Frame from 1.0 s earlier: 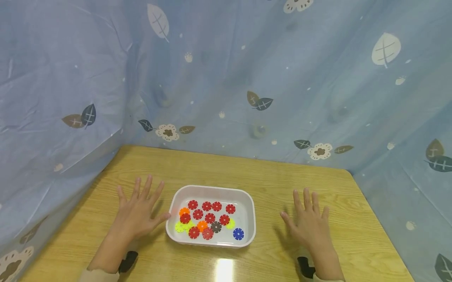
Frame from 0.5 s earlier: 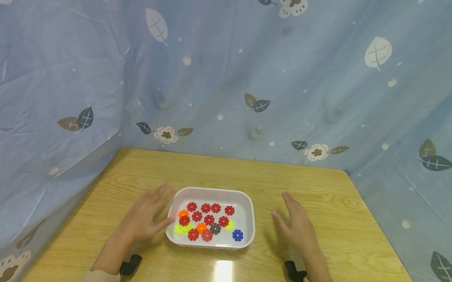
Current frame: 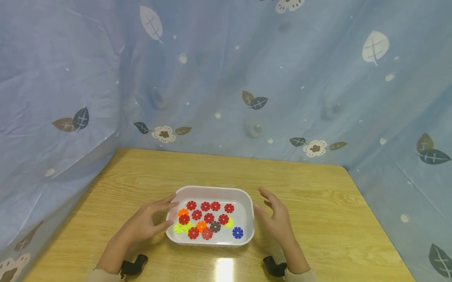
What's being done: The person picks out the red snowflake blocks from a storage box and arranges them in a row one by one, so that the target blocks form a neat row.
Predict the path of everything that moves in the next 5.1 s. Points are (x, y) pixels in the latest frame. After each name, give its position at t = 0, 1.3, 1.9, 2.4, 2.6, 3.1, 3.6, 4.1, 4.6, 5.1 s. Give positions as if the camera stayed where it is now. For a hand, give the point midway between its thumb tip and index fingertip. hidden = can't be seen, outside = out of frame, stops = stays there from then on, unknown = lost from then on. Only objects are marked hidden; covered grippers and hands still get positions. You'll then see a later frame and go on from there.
red snowflake block: (229, 208) (229, 208) (229, 207) (228, 208) (226, 210) (227, 208) (224, 203) (229, 197) (259, 191) (265, 190)
right hand: (258, 199) (223, 201) (228, 208) (230, 211) (230, 212) (229, 211) (223, 205) (231, 198) (261, 191) (267, 190)

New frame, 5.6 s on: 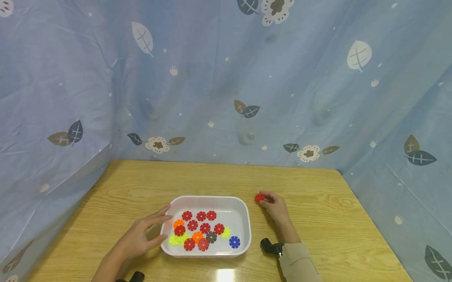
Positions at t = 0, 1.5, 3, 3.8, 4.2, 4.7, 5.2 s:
red snowflake block: (219, 229) (219, 229) (219, 229) (219, 229) (218, 227) (218, 224) (214, 221)
right hand: (261, 198) (259, 193) (215, 217) (218, 230) (218, 231) (217, 230) (214, 225)

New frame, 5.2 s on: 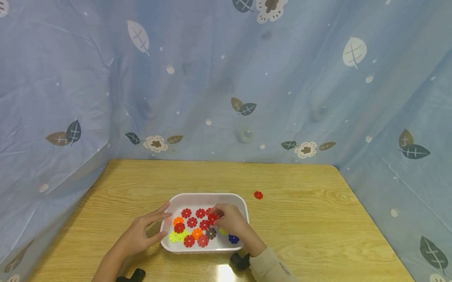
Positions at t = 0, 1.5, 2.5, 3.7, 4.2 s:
red snowflake block: (213, 218) (270, 193) (268, 195) stops
right hand: (212, 221) (273, 193) (273, 194) (235, 200) (207, 217)

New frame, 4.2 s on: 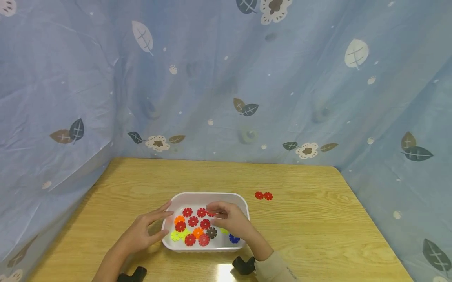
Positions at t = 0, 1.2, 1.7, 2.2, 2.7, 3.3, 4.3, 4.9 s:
red snowflake block: (204, 240) (204, 240) (204, 241) (203, 241) (204, 241) (201, 233) (229, 203) (257, 191)
right hand: (209, 217) (203, 241) (203, 243) (204, 243) (203, 242) (200, 235) (231, 203) (259, 191)

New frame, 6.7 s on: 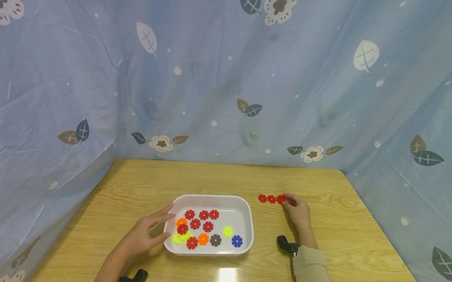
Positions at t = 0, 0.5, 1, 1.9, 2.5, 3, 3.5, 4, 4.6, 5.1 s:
right hand: (286, 199) (287, 198) (288, 196) (257, 191) (226, 201) (214, 208) (211, 209) (214, 211) (213, 216) (213, 222)

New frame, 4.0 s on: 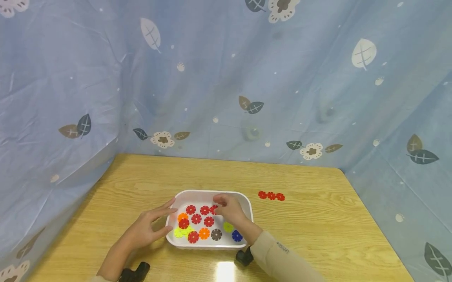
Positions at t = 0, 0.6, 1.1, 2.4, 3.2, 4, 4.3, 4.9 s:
red snowflake block: (214, 209) (215, 209) (214, 212) (214, 208) (244, 194) (285, 193) (289, 195) (289, 197)
right hand: (214, 206) (214, 211) (214, 216) (215, 211) (245, 195) (287, 193) (291, 194) (292, 196)

